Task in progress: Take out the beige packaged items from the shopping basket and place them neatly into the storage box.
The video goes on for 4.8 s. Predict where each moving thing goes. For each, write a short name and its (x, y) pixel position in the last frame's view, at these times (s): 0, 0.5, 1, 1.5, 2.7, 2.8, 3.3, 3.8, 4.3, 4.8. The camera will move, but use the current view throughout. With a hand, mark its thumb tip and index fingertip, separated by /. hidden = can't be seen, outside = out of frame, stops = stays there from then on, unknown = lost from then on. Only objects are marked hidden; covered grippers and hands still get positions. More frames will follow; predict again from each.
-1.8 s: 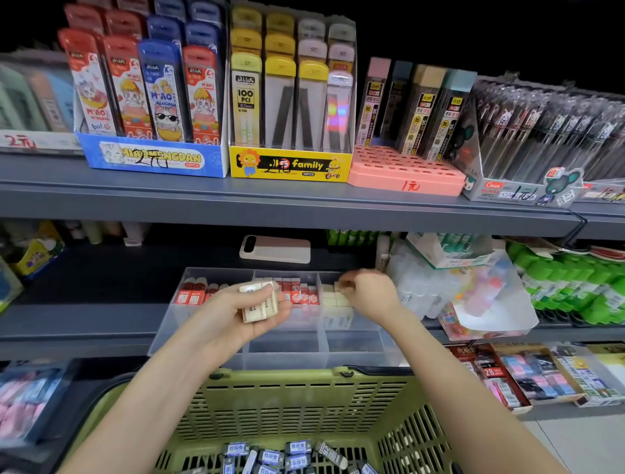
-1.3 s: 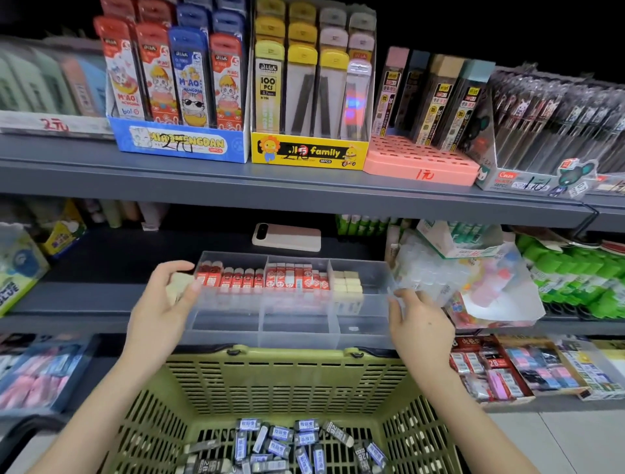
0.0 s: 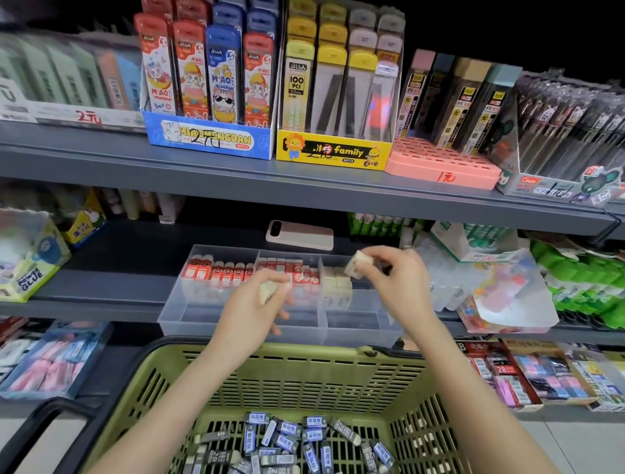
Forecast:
beige eraser: (358, 264) (359, 296) stops
beige eraser: (268, 290) (294, 286) (329, 293) (358, 286) hidden hidden hidden hidden hidden hidden
beige eraser: hidden hidden hidden hidden hidden hidden outside outside outside (378, 278)
beige eraser: hidden hidden hidden hidden outside outside outside outside (268, 472) (278, 330)
beige eraser: hidden hidden hidden hidden outside outside outside outside outside (281, 343)
left hand: (291, 282)/(293, 278) (297, 269)/(309, 261) (335, 267)/(334, 276) (329, 322)/(316, 304) outside outside outside (308, 468)/outside (292, 437)/(293, 462) (278, 353)/(296, 310)
right hand: (357, 260)/(358, 253) (362, 278)/(351, 287) (338, 283)/(330, 281) (356, 272)/(355, 282) outside outside outside outside outside/(324, 473) (388, 271)/(384, 261)

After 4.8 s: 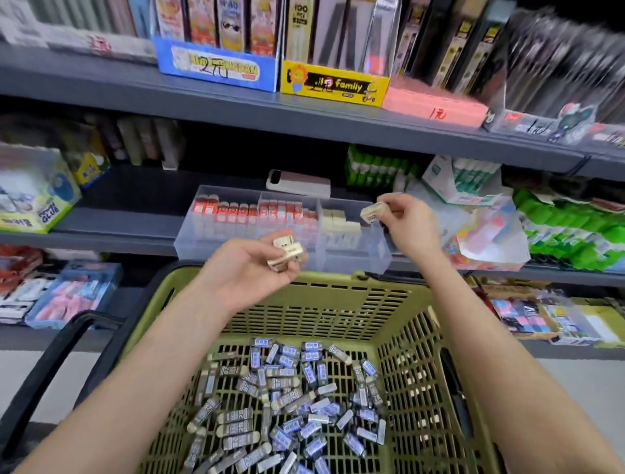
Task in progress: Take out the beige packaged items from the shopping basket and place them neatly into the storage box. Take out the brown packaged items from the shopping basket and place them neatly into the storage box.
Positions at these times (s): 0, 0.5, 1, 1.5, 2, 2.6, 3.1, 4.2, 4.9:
beige eraser: (372, 212) (352, 220) hidden hidden hidden hidden hidden hidden hidden
beige eraser: (284, 244) (303, 215) (322, 207) (354, 208) (351, 213) (351, 212) (351, 211) hidden hidden
beige eraser: (286, 258) (291, 236) (309, 231) (313, 219) (322, 220) (369, 208) (367, 225) (365, 234) (365, 234)
left hand: (285, 263)/(299, 233) (296, 207)/(306, 215) (317, 202)/(327, 210) (310, 218)/(311, 213) (320, 213)/(322, 208) (356, 204)/(363, 201) (315, 231)/(316, 229) (278, 256)/(277, 253) (274, 379)/(256, 381)
right hand: (381, 207)/(377, 199) (356, 214)/(347, 216) (320, 207)/(319, 218) (363, 206)/(357, 205) (357, 205)/(350, 206) (378, 209)/(379, 194) (365, 220)/(362, 211) (346, 258)/(346, 257) (279, 389)/(291, 366)

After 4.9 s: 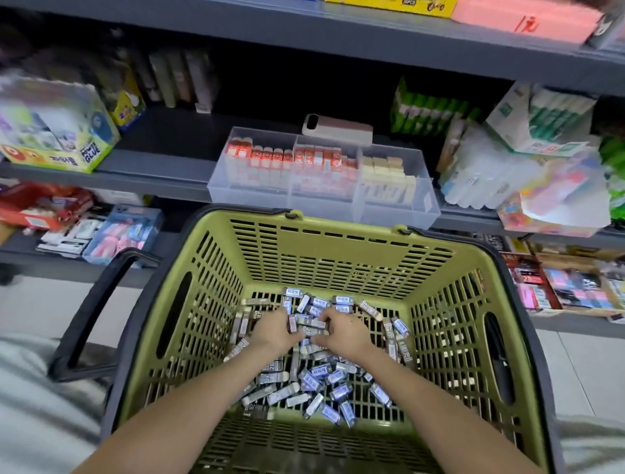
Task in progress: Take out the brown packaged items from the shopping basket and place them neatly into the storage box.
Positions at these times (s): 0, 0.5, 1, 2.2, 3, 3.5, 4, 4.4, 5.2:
bunch of brown 2B erasers: (291, 324) (304, 318) (283, 337) (295, 324) (290, 304) (257, 248) (173, 167) (179, 183) (183, 172)
brown 2B eraser: hidden hidden hidden hidden (312, 326) (314, 299) (254, 165) (231, 185) (227, 193)
left hand: (304, 329)/(287, 329) (301, 330)/(304, 316) (298, 322)/(294, 321) (307, 298)/(314, 308) (322, 293)/(312, 283) (287, 237)/(284, 224) (168, 130)/(171, 142) (178, 153)/(179, 161) (182, 140)/(183, 146)
right hand: (308, 338)/(320, 318) (316, 313)/(324, 309) (319, 363)/(294, 333) (366, 311)/(372, 306) (307, 326)/(322, 337) (310, 295)/(316, 281) (248, 162)/(259, 157) (231, 186)/(235, 181) (249, 185)/(236, 185)

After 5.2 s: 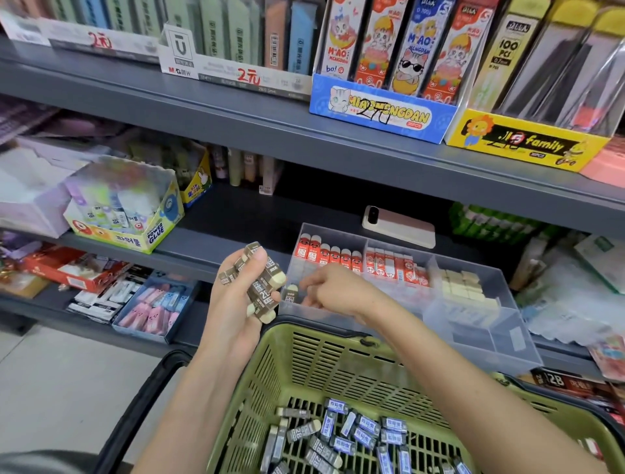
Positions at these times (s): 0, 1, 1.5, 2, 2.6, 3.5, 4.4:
bunch of brown 2B erasers: (258, 283) (246, 285) (247, 284) (258, 288) (248, 287) (256, 290) (271, 301)
left hand: (266, 254)/(260, 252) (259, 258)/(251, 249) (258, 257)/(251, 249) (271, 261)/(268, 248) (255, 260)/(254, 245) (253, 254)/(269, 243) (284, 262)/(296, 269)
right hand: (316, 292)/(300, 286) (298, 287)/(312, 287) (320, 286)/(301, 285) (265, 277)/(262, 283) (316, 300)/(324, 290) (308, 250)/(303, 263) (331, 271)/(322, 252)

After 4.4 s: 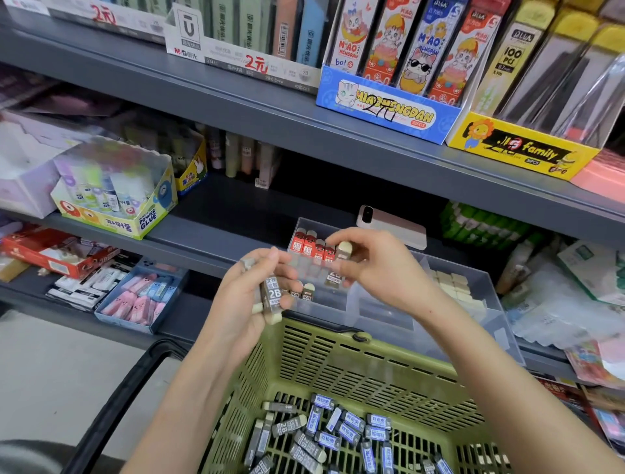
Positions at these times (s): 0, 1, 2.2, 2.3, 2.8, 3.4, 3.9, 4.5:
brown 2B eraser: (338, 265) (320, 294) stops
brown 2B eraser: hidden hidden (326, 279) (341, 272) (340, 299) stops
brown 2B eraser: hidden hidden hidden hidden hidden (275, 284) (331, 263) (330, 286)
left hand: (282, 253)/(293, 260) (264, 250)/(277, 251) (305, 264)/(312, 271) (287, 253)/(298, 266) (276, 248)/(289, 263) (254, 240)/(280, 251) (243, 237)/(270, 244) (244, 241)/(264, 249)
right hand: (327, 264)/(319, 245) (329, 291)/(315, 279) (320, 281)/(321, 258) (335, 272)/(345, 258) (333, 284)/(332, 283) (318, 260)/(332, 277) (335, 249)/(335, 251) (325, 274)/(323, 270)

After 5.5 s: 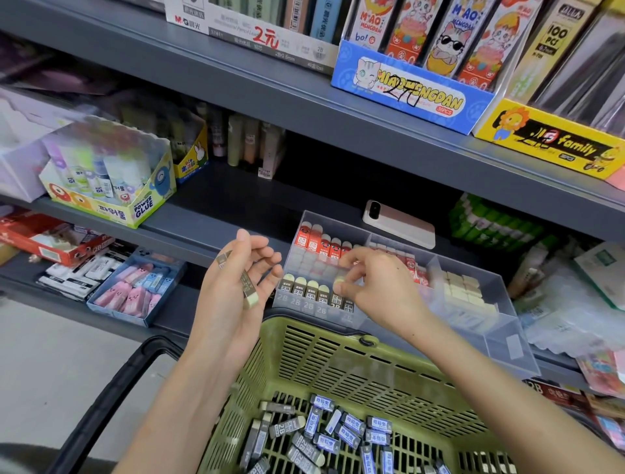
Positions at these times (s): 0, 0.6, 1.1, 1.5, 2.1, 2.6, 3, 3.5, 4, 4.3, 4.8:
brown 2B eraser: (245, 283) (247, 286) (268, 287) (333, 256) (290, 279) (287, 281) hidden hidden hidden hidden hidden
handful of brown 2B erasers: hidden hidden hidden hidden hidden hidden (288, 437) (281, 412) (308, 411) (285, 418) (314, 440)
left hand: (247, 233)/(267, 243) (251, 232)/(272, 246) (237, 235)/(296, 241) (250, 237)/(277, 247) (273, 264)/(290, 269) (272, 266)/(290, 269) (262, 306)/(278, 300) (231, 371)/(244, 362) (328, 394)/(336, 392) (303, 390)/(310, 402) (345, 403)/(339, 417)
right hand: (333, 278)/(336, 264) (329, 280)/(329, 271) (269, 282)/(266, 264) (323, 250)/(329, 238) (285, 266)/(289, 276) (314, 276)/(299, 268) (324, 408)/(320, 391) (281, 421)/(283, 396) (306, 432)/(309, 410) (300, 466)/(311, 434) (309, 447)/(319, 437)

